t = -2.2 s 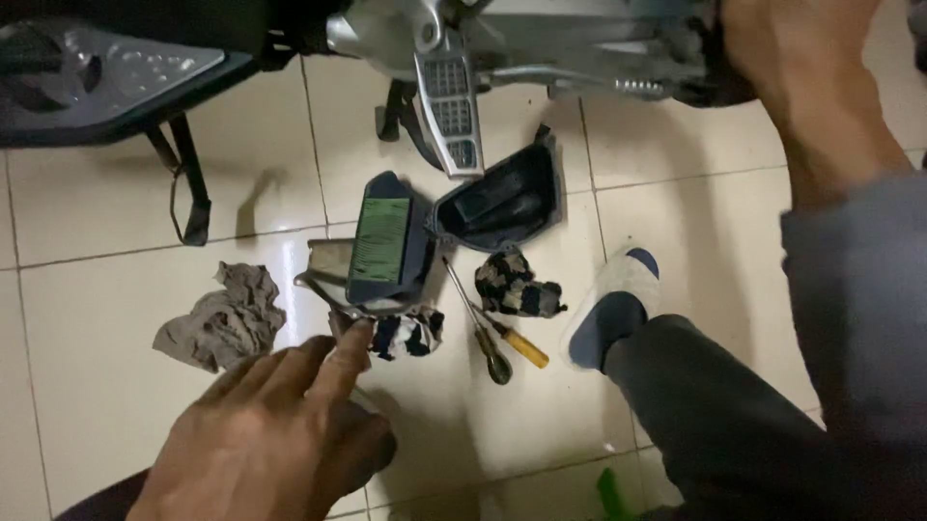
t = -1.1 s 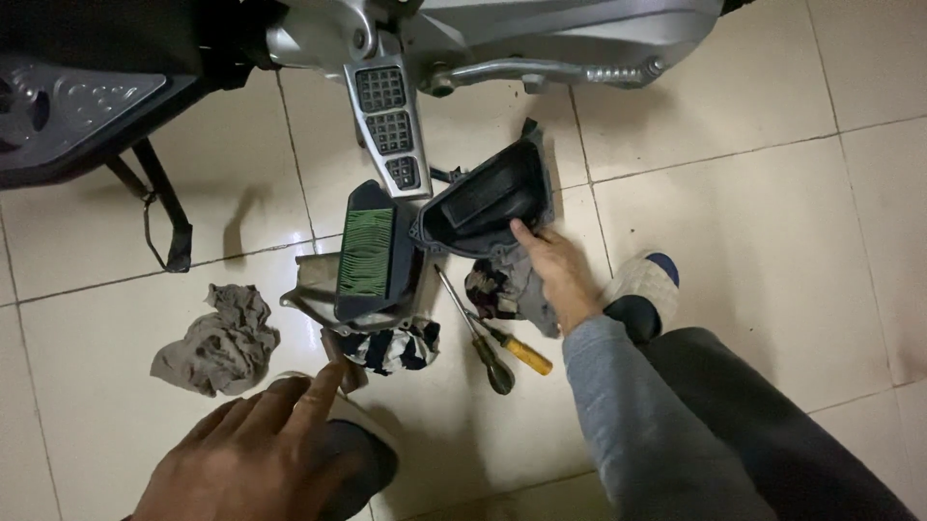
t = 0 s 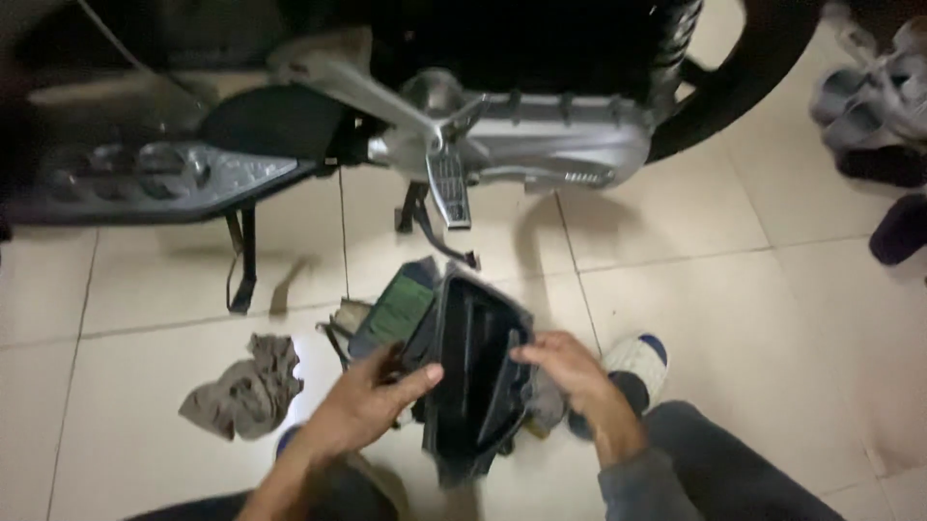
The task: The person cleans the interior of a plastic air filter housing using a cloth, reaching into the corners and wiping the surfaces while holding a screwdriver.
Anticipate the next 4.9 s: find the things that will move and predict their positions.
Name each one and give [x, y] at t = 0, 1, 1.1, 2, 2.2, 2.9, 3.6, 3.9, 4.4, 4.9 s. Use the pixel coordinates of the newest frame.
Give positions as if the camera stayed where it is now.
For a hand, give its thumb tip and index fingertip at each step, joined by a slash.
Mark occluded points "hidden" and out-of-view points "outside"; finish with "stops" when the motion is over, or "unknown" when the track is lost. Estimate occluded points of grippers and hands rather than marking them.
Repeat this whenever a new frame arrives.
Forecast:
black plastic air filter housing: [475, 369] [417, 484] [404, 518] [434, 503] [445, 473] [453, 390] [441, 374] [439, 374] [428, 385] [417, 430]
small grey cloth: [543, 395] [576, 424] [574, 439] [565, 446] [572, 415] [502, 457] [495, 448] stops
left hand: [436, 365]/[422, 350] [413, 349]/[436, 316] [419, 350]/[444, 309] [419, 343]/[445, 307] [417, 336]/[442, 311] [399, 318]/[429, 318] [393, 310]/[430, 310] [394, 312]/[426, 309] [396, 313]/[425, 308] [404, 316]/[416, 298]
right hand: [514, 356]/[512, 356] [569, 347]/[551, 319] [572, 368]/[547, 322] [559, 351]/[539, 325] [594, 318]/[560, 320] [518, 374]/[501, 378] [487, 420]/[497, 405] [496, 402]/[497, 395] [517, 392]/[504, 382] [506, 374]/[508, 348]

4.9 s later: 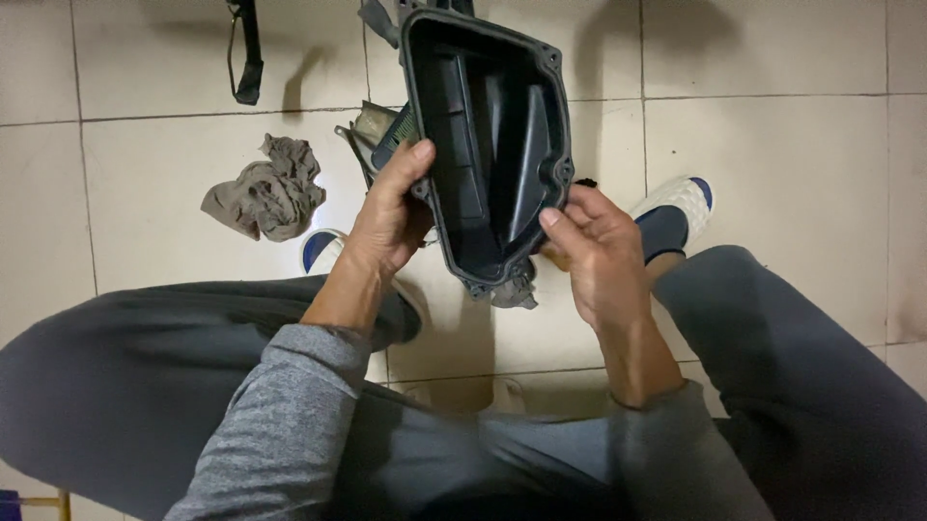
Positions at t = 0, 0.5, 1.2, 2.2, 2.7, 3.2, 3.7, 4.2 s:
black plastic air filter housing: [484, 145] [454, 133] [414, 133] [459, 138] [476, 165] [449, 197] [428, 216] [431, 213]
small grey cloth: [514, 291] [506, 273] [502, 263] [528, 222] [537, 227] [509, 228] stops
yellow-handled screwdriver: hidden hidden hidden hidden hidden [536, 235] [536, 241] [544, 257]
left hand: [429, 143]/[441, 131] [399, 136]/[419, 125] [367, 146]/[380, 129] [424, 148]/[404, 111] [464, 176]/[407, 136] [448, 185]/[389, 179] [423, 204]/[374, 207] [418, 198]/[378, 204]
right hand: [543, 210]/[545, 185] [518, 259]/[520, 251] [518, 248]/[520, 246] [531, 200]/[545, 188] [542, 209]/[544, 199] [535, 252]/[541, 243] [541, 252]/[538, 235] [552, 262]/[547, 256]

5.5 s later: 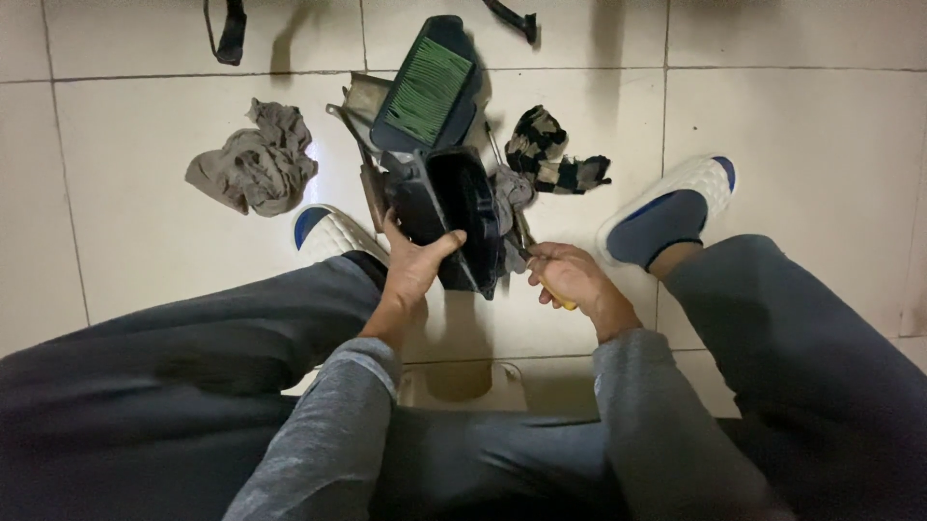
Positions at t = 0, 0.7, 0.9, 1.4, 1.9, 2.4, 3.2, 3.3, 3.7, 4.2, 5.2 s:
black plastic air filter housing: [448, 217] [436, 204] [439, 207] [442, 208] [443, 215] [441, 212] [441, 210] [440, 212] [441, 218] [439, 224] [448, 238]
yellow-handled screwdriver: [542, 275] [540, 269] [537, 268] [533, 265] [531, 282] [529, 284] [543, 261] [543, 263] [542, 270] [554, 262] [553, 233]
left hand: [467, 231]/[392, 206] [456, 207]/[391, 187] [456, 218]/[396, 187] [454, 221]/[399, 198] [456, 223]/[399, 202] [455, 222]/[402, 202] [437, 221]/[407, 200] [438, 223]/[404, 200] [438, 231]/[405, 201] [429, 227]/[397, 206] [433, 250]/[401, 216]
right hand: [534, 264]/[528, 255] [533, 255]/[528, 242] [531, 256]/[525, 243] [529, 248]/[519, 242] [524, 268]/[517, 266] [522, 272]/[518, 270] [543, 250]/[532, 239] [544, 251]/[532, 239] [536, 254]/[529, 240] [539, 270]/[545, 255] [538, 244]/[534, 237]

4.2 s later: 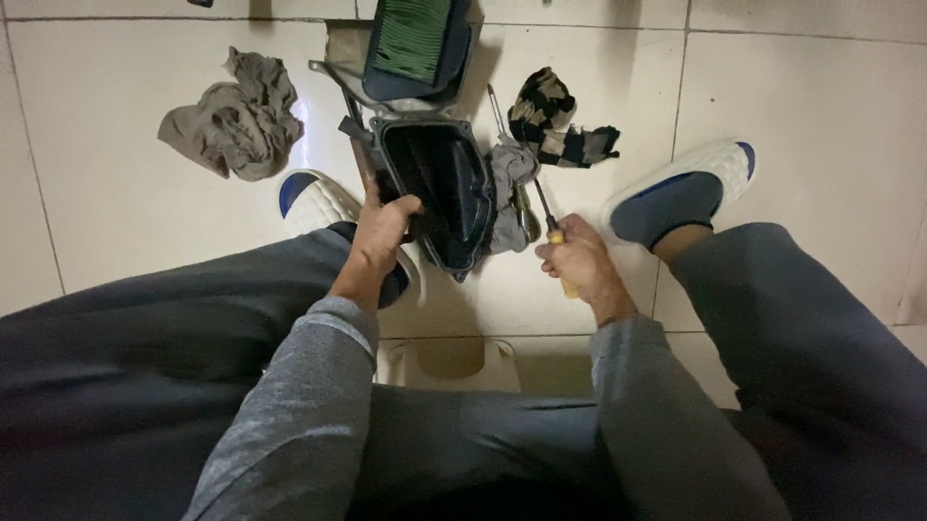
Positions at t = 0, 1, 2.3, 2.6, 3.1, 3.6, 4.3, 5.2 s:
black plastic air filter housing: [436, 194] [444, 210] [433, 197] [433, 197] [433, 197] [431, 201] [442, 213] [443, 212]
small grey cloth: [511, 191] [511, 191] [500, 203] [509, 201] [507, 198] [506, 185] [495, 193] [489, 195]
yellow-handled screwdriver: [556, 239] [557, 208] [561, 243] [533, 237] [529, 231] [525, 227] [532, 268] [527, 258]
left hand: [425, 197]/[391, 172] [428, 222]/[395, 184] [500, 196]/[504, 188] [520, 199]/[515, 188] [522, 215]/[516, 212] [442, 195]/[386, 194] [417, 221]/[396, 206] [416, 224]/[399, 204]
right hand: [539, 247]/[546, 230] [541, 219]/[536, 211] [554, 243]/[555, 234] [536, 245]/[531, 238] [502, 227]/[536, 202] [515, 229]/[517, 213] [509, 219]/[500, 230] [504, 211]/[498, 220]

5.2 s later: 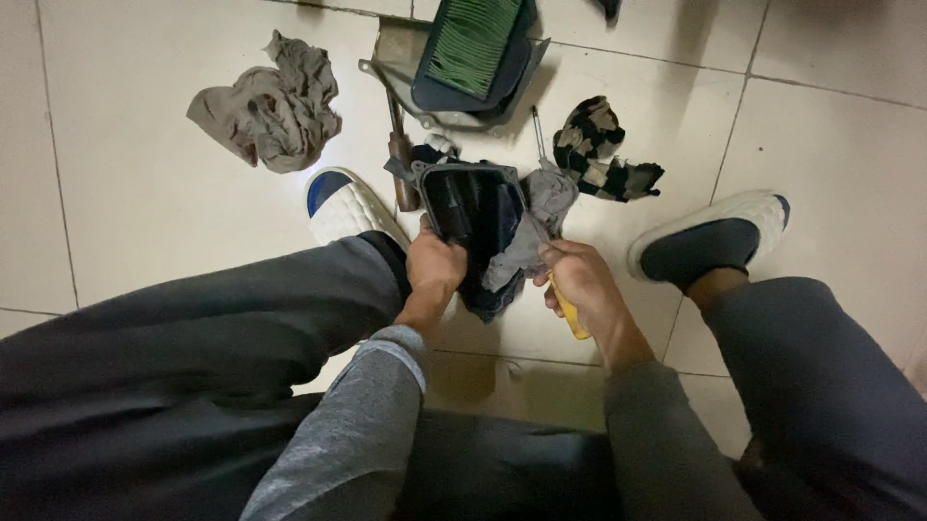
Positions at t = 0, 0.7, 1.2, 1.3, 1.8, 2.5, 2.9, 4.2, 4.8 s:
small grey cloth: [530, 229] [527, 215] [531, 222] [525, 219] [525, 221] [523, 219] [517, 209] [522, 209] [513, 213]
yellow-handled screwdriver: [562, 300] [554, 265] [559, 289] [552, 293] [550, 288] [570, 263] [554, 268] hidden [576, 248]
right hand: [546, 249]/[535, 255] [542, 230]/[536, 232] [539, 230]/[532, 231] [536, 229]/[532, 229] [534, 233]/[528, 242] [534, 213]/[531, 218] [532, 216]/[522, 220] [540, 211]/[539, 217] [530, 219]/[541, 237]

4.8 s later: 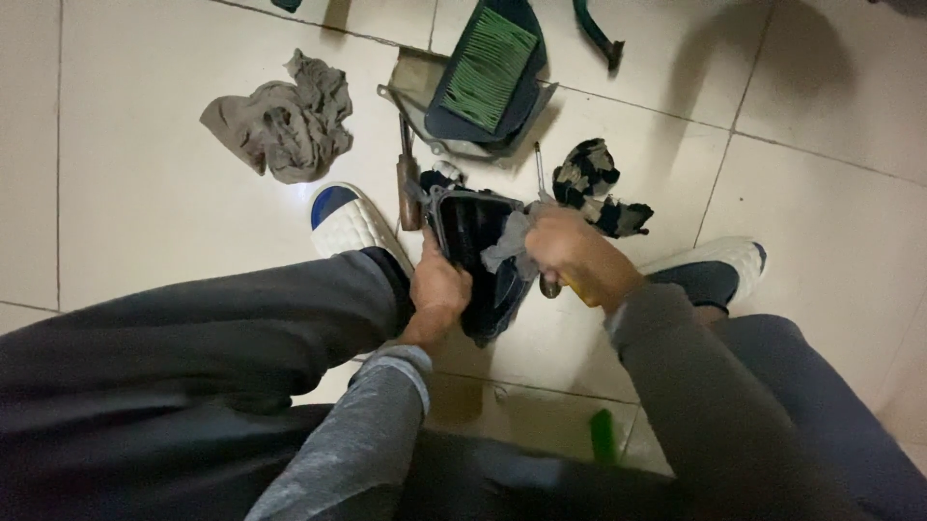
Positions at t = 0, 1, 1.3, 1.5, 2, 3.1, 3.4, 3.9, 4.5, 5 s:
small grey cloth: [514, 240] [490, 225] [481, 215] [463, 216] [484, 215] [481, 219] [519, 228] [524, 230] [526, 234] [516, 232]
yellow-handled screwdriver: [572, 278] [547, 270] hidden hidden hidden hidden hidden hidden hidden hidden
right hand: [530, 247]/[539, 265] [492, 232]/[517, 238] [482, 238]/[506, 248] [467, 230]/[493, 242] [502, 220]/[517, 219] [539, 227]/[554, 234] [551, 236]/[560, 241] [543, 254]/[554, 265] [547, 257]/[553, 278] [526, 248]/[532, 261]

